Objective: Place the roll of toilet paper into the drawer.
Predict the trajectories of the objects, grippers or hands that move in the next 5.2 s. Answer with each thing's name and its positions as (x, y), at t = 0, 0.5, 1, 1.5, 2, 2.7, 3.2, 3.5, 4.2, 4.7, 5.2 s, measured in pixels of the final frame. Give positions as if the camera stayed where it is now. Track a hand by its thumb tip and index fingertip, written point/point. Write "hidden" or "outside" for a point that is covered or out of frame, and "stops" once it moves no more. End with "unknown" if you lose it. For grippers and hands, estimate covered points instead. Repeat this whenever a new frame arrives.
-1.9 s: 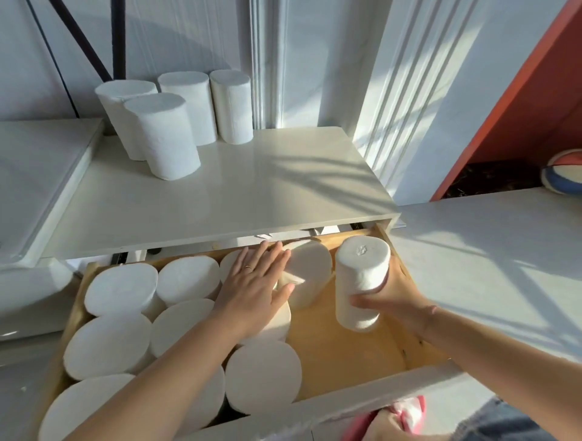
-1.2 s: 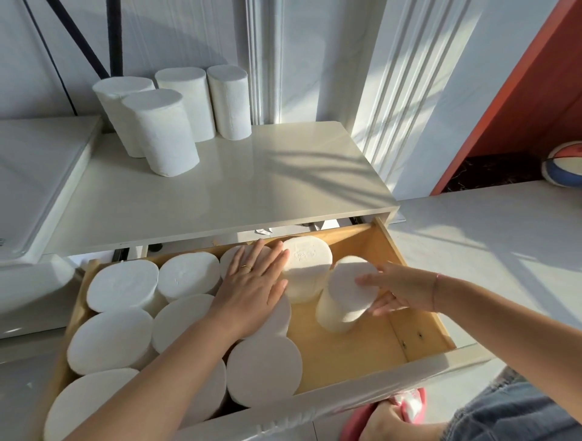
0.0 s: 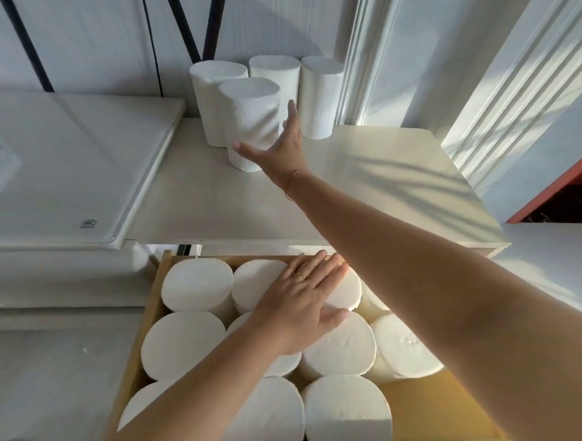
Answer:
white toilet paper roll: (251, 123) (250, 124) (399, 210) (453, 303) (447, 311) (461, 402) (445, 406) (438, 405) (412, 405) stops
left hand: (348, 304)/(345, 256) (348, 303)/(347, 257) (347, 304)/(348, 257) (386, 317)/(373, 265) (403, 341)/(393, 281) (412, 369)/(400, 290) (420, 369)/(413, 301) (420, 357)/(412, 297) (419, 359)/(411, 298) (335, 288)/(324, 243) (341, 241)/(327, 213)
right hand: (234, 145)/(291, 107) (228, 114)/(277, 73) (388, 219)/(425, 158) (454, 328)/(458, 255) (444, 300)/(432, 269) (462, 387)/(447, 350) (453, 391)/(442, 375) (446, 392)/(436, 379) (439, 417)/(421, 427) (371, 211)/(374, 218) (309, 106)/(343, 94)

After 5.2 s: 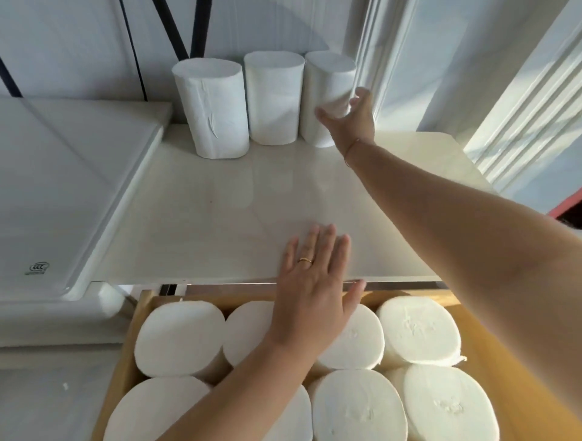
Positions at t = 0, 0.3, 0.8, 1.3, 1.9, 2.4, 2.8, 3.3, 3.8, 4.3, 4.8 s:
white toilet paper roll: (326, 97) (327, 95) (405, 181) outside (480, 335) (490, 340) hidden hidden hidden (485, 334) (485, 334)
white toilet paper roll: (213, 108) (213, 108) (213, 108) (213, 108) (213, 108) (213, 108) (213, 108) (212, 108) (239, 136) (515, 304) (564, 398)
left hand: (357, 276)/(338, 239) (358, 276)/(338, 239) (364, 278)/(341, 239) outside/(552, 255) (485, 351)/(467, 290) (459, 338)/(441, 297) (281, 282)/(269, 253) (279, 273)/(271, 246) (281, 274)/(272, 246) (503, 372)/(431, 265) outside/(540, 339)
right hand: (315, 109)/(353, 94) (307, 100)/(338, 89) (397, 204)/(410, 156) outside/(547, 288) (496, 357)/(493, 290) (503, 314)/(504, 281) (268, 180)/(292, 147) (204, 129)/(218, 102) (227, 164)/(242, 122) (529, 363)/(476, 277) outside/(562, 364)

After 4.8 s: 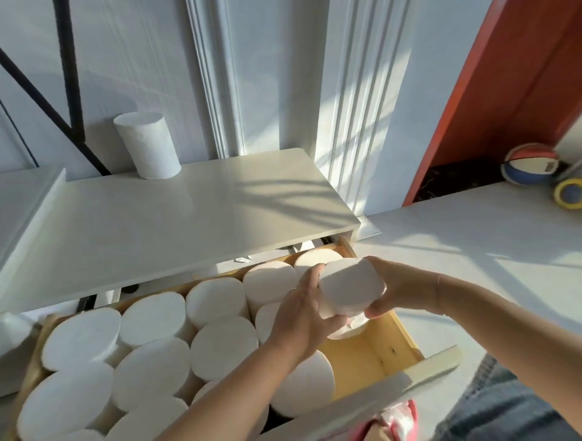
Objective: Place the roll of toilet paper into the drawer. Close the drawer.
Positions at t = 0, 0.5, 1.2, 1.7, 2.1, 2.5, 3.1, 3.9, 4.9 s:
white toilet paper roll: (349, 294) (338, 308) stops
white toilet paper roll: (148, 145) (148, 145) (148, 145) (148, 145) (147, 144) (158, 161) (337, 283) (375, 353) (356, 378)
wooden drawer with cream front: (221, 355) (221, 355) (221, 355) (221, 355) (221, 355) (221, 355) (221, 355) (221, 355) (235, 364)
left hand: (351, 312)/(325, 261) (340, 310)/(319, 269) (228, 269)/(221, 247) (181, 246)/(176, 232) (180, 251)/(177, 237) (178, 249)/(177, 235) (346, 290)/(324, 240) (360, 350)/(353, 313) outside/(164, 431)
right hand: (371, 318)/(349, 275) (348, 302)/(346, 288) (253, 224)/(261, 214) (155, 163)/(184, 144) (142, 162)/(167, 136) (154, 182)/(171, 153) (351, 314)/(319, 265) (384, 339)/(376, 333) outside/(266, 371)

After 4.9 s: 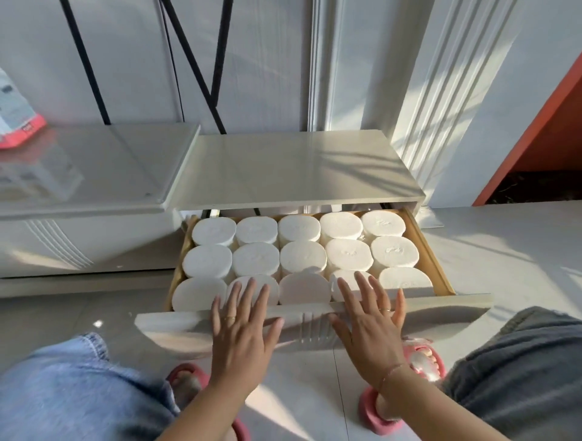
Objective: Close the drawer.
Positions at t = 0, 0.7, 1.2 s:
wooden drawer with cream front: (306, 277) (306, 237) (304, 235)
left hand: (279, 317)/(265, 293) (268, 237)/(265, 203) (260, 227)/(262, 200)
right hand: (331, 309)/(337, 273) (312, 223)/(330, 192) (311, 212)/(326, 194)

